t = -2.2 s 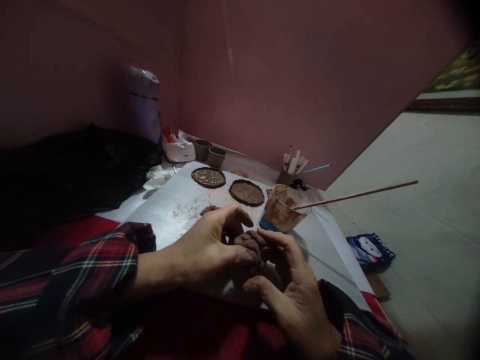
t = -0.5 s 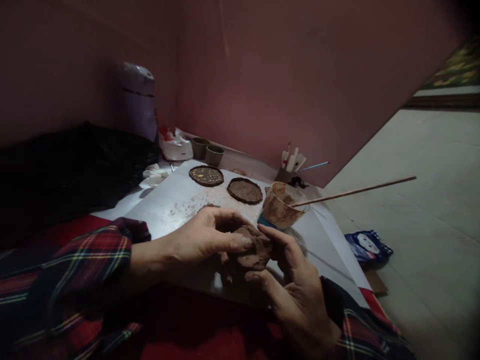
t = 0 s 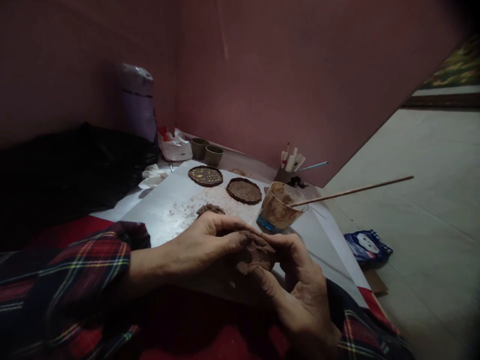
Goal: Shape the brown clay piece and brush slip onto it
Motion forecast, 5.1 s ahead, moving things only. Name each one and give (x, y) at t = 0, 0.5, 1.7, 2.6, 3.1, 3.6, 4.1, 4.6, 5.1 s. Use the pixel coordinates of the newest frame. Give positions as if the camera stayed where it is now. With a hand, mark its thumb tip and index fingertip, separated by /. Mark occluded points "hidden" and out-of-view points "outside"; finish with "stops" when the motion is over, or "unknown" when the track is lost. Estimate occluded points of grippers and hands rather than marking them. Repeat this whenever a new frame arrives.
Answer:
brown clay piece: (253, 253) (255, 247) (248, 247) (251, 244) (253, 245) (249, 244) (252, 247) (258, 245) (261, 252)
left hand: (258, 239)/(269, 239) (262, 280)/(276, 234) (258, 264)/(256, 249) (256, 242)/(255, 234) (257, 230)/(257, 232) (258, 249)/(250, 245) (257, 252)/(264, 245) (258, 265)/(271, 231) (259, 269)/(269, 231)
right hand: (251, 264)/(257, 242) (270, 245)/(263, 237) (261, 248)/(254, 242) (258, 249)/(255, 232) (262, 241)/(254, 237) (258, 245)/(251, 239) (265, 237)/(256, 235) (272, 228)/(254, 226) (267, 231)/(252, 231)

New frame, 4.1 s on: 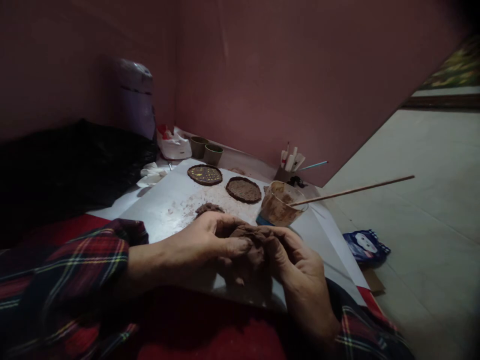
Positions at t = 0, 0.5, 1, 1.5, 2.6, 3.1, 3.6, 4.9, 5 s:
left hand: (257, 251)/(263, 244) (258, 264)/(271, 229) (259, 267)/(269, 229) (256, 256)/(263, 254) (256, 255)/(261, 217) (262, 256)/(254, 239) (268, 247)/(250, 246) (252, 248)/(250, 238) (253, 249)/(251, 238)
right hand: (264, 236)/(256, 233) (272, 227)/(254, 225) (266, 229)/(252, 229) (264, 230)/(250, 234) (242, 264)/(253, 218) (244, 263)/(253, 224) (250, 262)/(254, 230) (248, 259)/(252, 228) (249, 256)/(253, 227)

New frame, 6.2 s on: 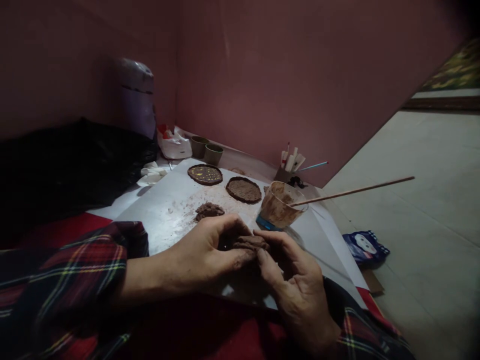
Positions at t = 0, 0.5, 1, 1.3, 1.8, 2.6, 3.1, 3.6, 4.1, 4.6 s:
left hand: (254, 255)/(253, 248) (252, 256)/(253, 250) (252, 258)/(252, 252) (254, 256)/(252, 251) (256, 258)/(251, 249) (261, 252)/(250, 246) (258, 243)/(253, 243) (256, 234)/(256, 238) (261, 241)/(255, 218) (265, 239)/(268, 241)
right hand: (257, 251)/(252, 238) (253, 254)/(250, 243) (251, 252)/(250, 243) (253, 253)/(251, 241) (252, 256)/(251, 240) (258, 254)/(253, 243) (261, 249)/(252, 238) (263, 242)/(254, 229) (253, 258)/(254, 230) (248, 265)/(256, 226)

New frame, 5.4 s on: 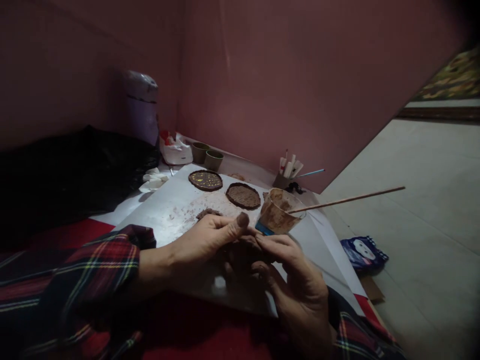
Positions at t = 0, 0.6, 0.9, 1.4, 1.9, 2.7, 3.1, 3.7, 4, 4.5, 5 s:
left hand: (255, 226)/(264, 243) (258, 240)/(261, 239) (261, 242)/(258, 243) (263, 244)/(255, 242) (259, 246)/(260, 238) (257, 243)/(260, 228) (254, 229)/(254, 231) (261, 256)/(258, 240) (256, 257)/(255, 235) (257, 243)/(254, 242) (247, 243)/(258, 241)
right hand: (258, 263)/(257, 241) (259, 260)/(259, 240) (254, 261)/(253, 252) (257, 262)/(261, 232) (259, 254)/(257, 243) (265, 247)/(260, 234) (258, 243)/(252, 238) (263, 245)/(255, 234) (254, 246)/(250, 235) (259, 246)/(255, 237) (253, 255)/(249, 244)

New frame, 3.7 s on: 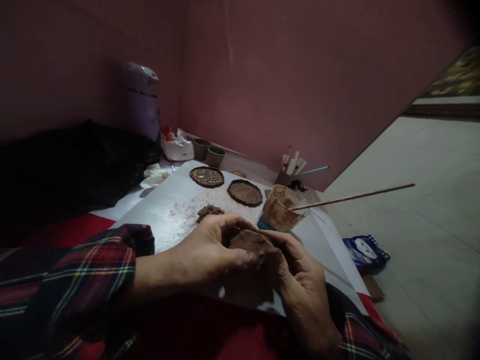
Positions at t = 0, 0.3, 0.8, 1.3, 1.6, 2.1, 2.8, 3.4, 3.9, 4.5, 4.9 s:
left hand: (266, 259)/(263, 241) (261, 259)/(259, 236) (263, 245)/(258, 243) (251, 244)/(263, 241) (258, 237)/(266, 225) (262, 240)/(264, 231) (263, 262)/(266, 254) (259, 250)/(267, 245) (263, 230)/(267, 245) (262, 255)/(274, 247) (264, 247)/(271, 249)
right hand: (268, 246)/(259, 234) (259, 247)/(254, 236) (264, 248)/(259, 237) (257, 257)/(254, 245) (267, 243)/(262, 234) (268, 246)/(264, 237) (259, 251)/(252, 242) (260, 253)/(255, 238) (267, 254)/(262, 238) (262, 255)/(257, 239) (262, 258)/(256, 240)

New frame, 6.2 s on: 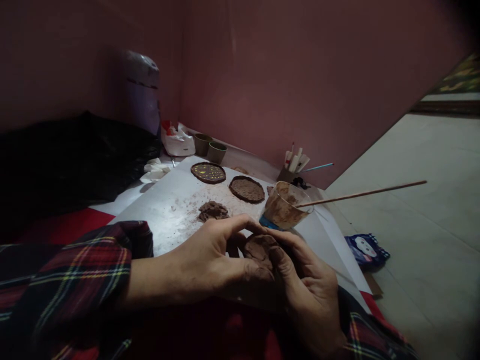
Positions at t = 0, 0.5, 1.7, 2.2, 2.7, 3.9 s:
brown clay piece: (259, 254) (254, 253) (253, 255) (250, 253) (247, 251) (252, 252)
left hand: (275, 271)/(273, 247) (273, 262)/(267, 252) (266, 286)/(270, 250) (275, 282)/(269, 257) (270, 261)/(268, 261) (262, 242)/(264, 247)
right hand: (271, 246)/(262, 234) (264, 256)/(258, 242) (269, 245)/(261, 235) (268, 253)/(262, 240) (263, 258)/(259, 246) (260, 258)/(257, 242)

